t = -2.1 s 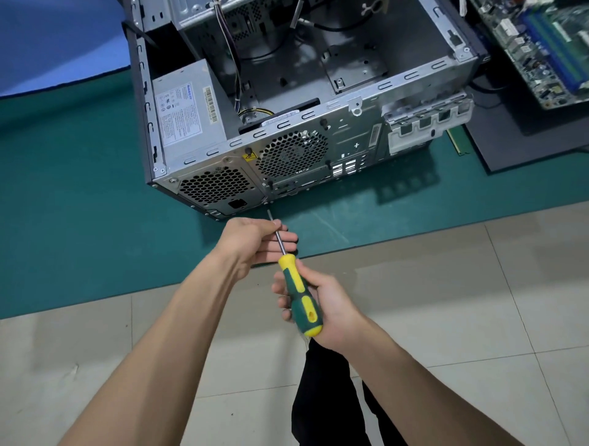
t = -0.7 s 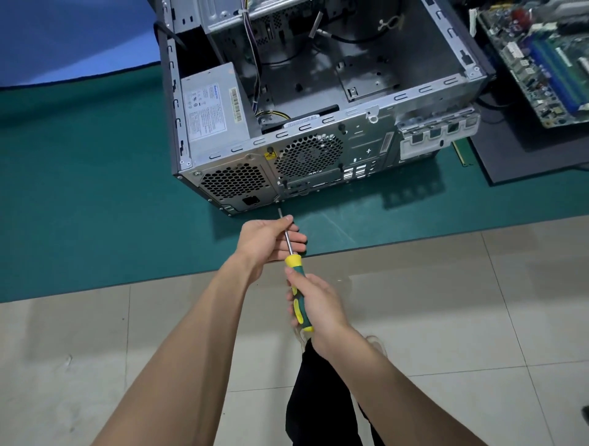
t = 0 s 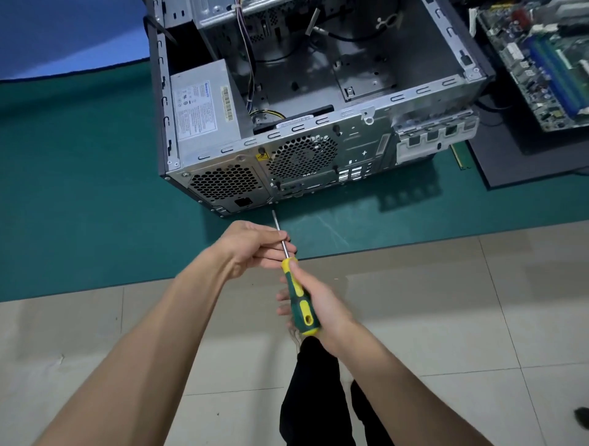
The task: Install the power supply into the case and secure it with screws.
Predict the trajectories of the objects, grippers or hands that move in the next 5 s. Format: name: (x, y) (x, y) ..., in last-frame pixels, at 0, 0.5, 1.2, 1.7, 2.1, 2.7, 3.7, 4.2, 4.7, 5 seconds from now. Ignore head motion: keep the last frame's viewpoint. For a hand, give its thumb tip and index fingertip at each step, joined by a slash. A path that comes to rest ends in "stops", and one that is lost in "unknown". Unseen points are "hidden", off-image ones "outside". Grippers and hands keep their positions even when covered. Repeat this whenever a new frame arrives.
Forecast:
green and yellow screwdriver: (293, 274) (281, 278) (278, 270) (285, 278) (284, 277) (306, 273) outside (456, 20) (410, 29) (411, 31)
left hand: (288, 237)/(290, 242) (284, 233)/(287, 242) (281, 224)/(285, 235) (286, 224)/(287, 235) (286, 223)/(288, 234) (292, 225)/(294, 234) outside outside outside outside
right hand: (282, 264)/(277, 284) (270, 263)/(260, 287) (276, 250)/(256, 272) (269, 262)/(261, 288) (271, 258)/(268, 282) (295, 251)/(297, 289) (509, 19)/(555, 9) (434, 34)/(443, 43) (416, 39)/(410, 45) (406, 41)/(416, 48)

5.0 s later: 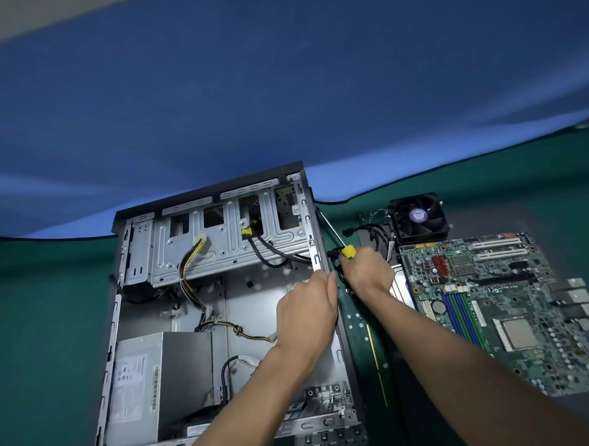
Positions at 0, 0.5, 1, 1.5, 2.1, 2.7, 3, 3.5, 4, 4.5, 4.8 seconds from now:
green and yellow screwdriver: (349, 251) (345, 250) (365, 252) (325, 320) outside outside outside outside outside outside outside
left hand: (331, 267)/(324, 291) (331, 268)/(326, 290) (331, 268)/(325, 299) (275, 306)/(294, 360) outside outside outside outside outside outside outside
right hand: (346, 257)/(352, 269) (349, 260)/(346, 262) (344, 254)/(347, 262) (278, 329)/(282, 349) outside outside outside outside outside outside outside

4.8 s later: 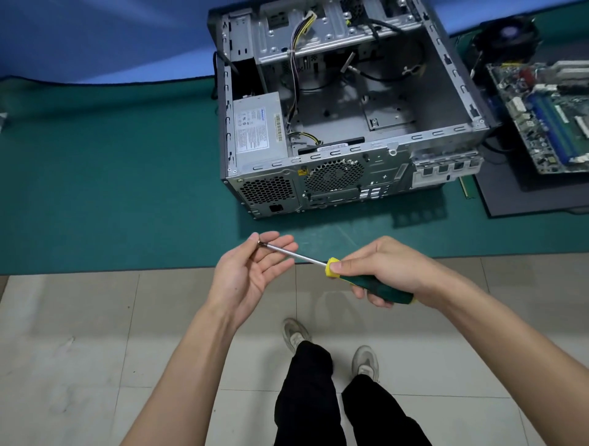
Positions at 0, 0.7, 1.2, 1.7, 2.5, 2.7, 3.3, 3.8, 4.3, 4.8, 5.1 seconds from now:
green and yellow screwdriver: (336, 269) (299, 274) (287, 273) (283, 270) (266, 281) (263, 281) (264, 279) (262, 278) (257, 277) (264, 276) (268, 278)
small metal screw: (260, 243) (260, 231) (259, 223) (258, 216) stops
left hand: (259, 234)/(279, 237) (258, 225)/(267, 229) (261, 223)/(271, 221) (259, 216)/(269, 215) (268, 223)/(266, 229) (264, 232)/(270, 239) (264, 235)/(264, 241) (269, 236)/(265, 241) (268, 238)/(259, 245) (267, 231)/(266, 242) (267, 231)/(270, 241)
right hand: (325, 268)/(329, 283) (294, 268)/(297, 292) (282, 267)/(284, 293) (280, 265)/(279, 288) (251, 268)/(255, 283) (264, 260)/(240, 280) (267, 258)/(235, 286) (259, 260)/(244, 282) (244, 272)/(245, 285) (257, 268)/(246, 284) (261, 266)/(249, 282)

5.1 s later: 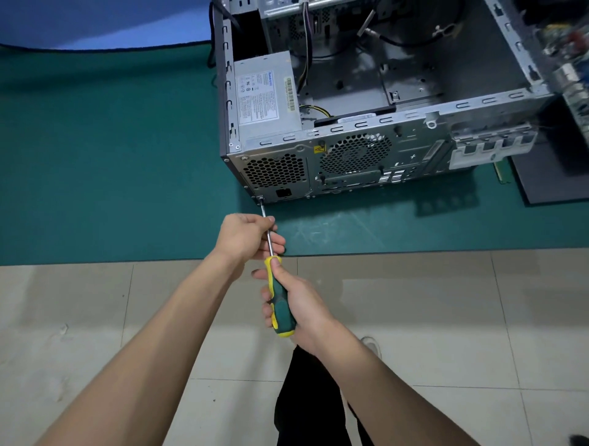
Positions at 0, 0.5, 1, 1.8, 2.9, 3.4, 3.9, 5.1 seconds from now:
green and yellow screwdriver: (274, 272) (385, 225) outside (542, 44) (546, 14) outside (402, 68) (396, 213)
left hand: (272, 219)/(277, 230) (324, 184)/(343, 200) (452, 30)/(459, 70) (409, 78)/(401, 103) (403, 61)/(410, 79) outside (257, 65)/(278, 69) (269, 162)/(294, 157)
right hand: (266, 259)/(252, 278) (372, 236)/(419, 250) (561, 78)/outside (507, 51)/(507, 54) (508, 25)/(511, 23) outside (370, 85)/(375, 99) (365, 210)/(389, 243)

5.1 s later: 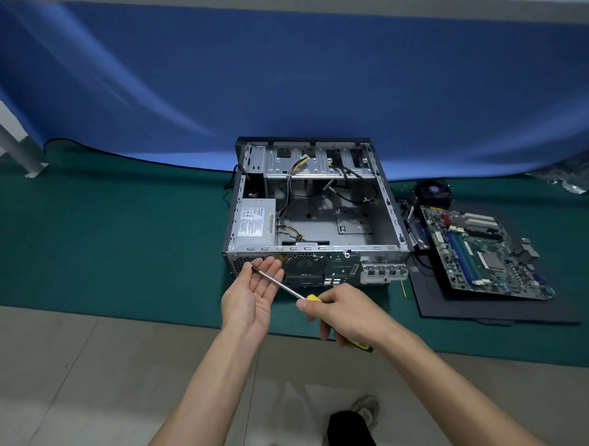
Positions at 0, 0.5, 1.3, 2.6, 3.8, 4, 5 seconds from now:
green and yellow screwdriver: (313, 302) (293, 319) (282, 321) (262, 325) (265, 323) (262, 323) (270, 323)
small metal screw: (252, 267) (259, 264) (271, 257) stops
left hand: (250, 262)/(265, 262) (261, 260)/(273, 264) (271, 261)/(284, 264) (272, 265)/(280, 272) (277, 278)/(276, 288) (279, 277)/(272, 289) (277, 278)/(277, 289)
right hand: (295, 297)/(309, 320) (287, 319)/(291, 329) (276, 317)/(274, 327) (267, 308)/(240, 320) (267, 302)/(239, 319) (248, 309)/(242, 322) (263, 302)/(254, 326)

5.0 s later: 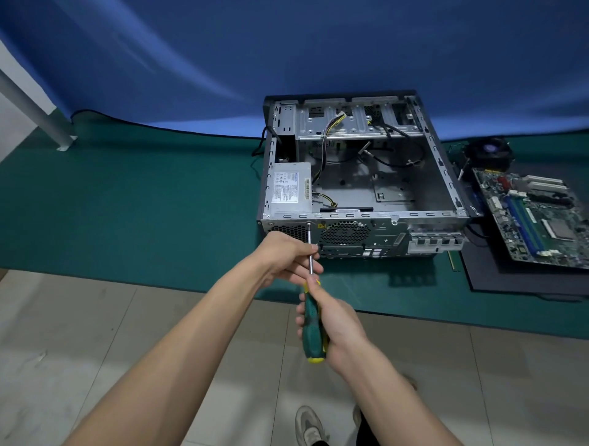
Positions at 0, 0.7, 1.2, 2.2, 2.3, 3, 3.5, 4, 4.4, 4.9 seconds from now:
green and yellow screwdriver: (312, 294) (300, 293) (307, 292) (307, 293) (309, 291) (308, 293) (330, 293) (472, 187) (509, 192) (454, 222)
left hand: (317, 248)/(318, 259) (314, 244)/(314, 251) (312, 243)/(314, 250) (313, 242)/(314, 250) (315, 242)/(315, 249) (314, 240)/(317, 247) (318, 236)/(323, 244) (407, 178)/(417, 195) (456, 167)/(464, 177) (452, 178)/(460, 183)
right hand: (304, 272)/(295, 297) (300, 268)/(283, 282) (300, 274)/(289, 292) (297, 275)/(287, 296) (298, 279)/(291, 299) (305, 271)/(290, 302) (322, 264)/(316, 302) (460, 176)/(458, 213) (506, 197)/(498, 210) (443, 222)/(461, 230)

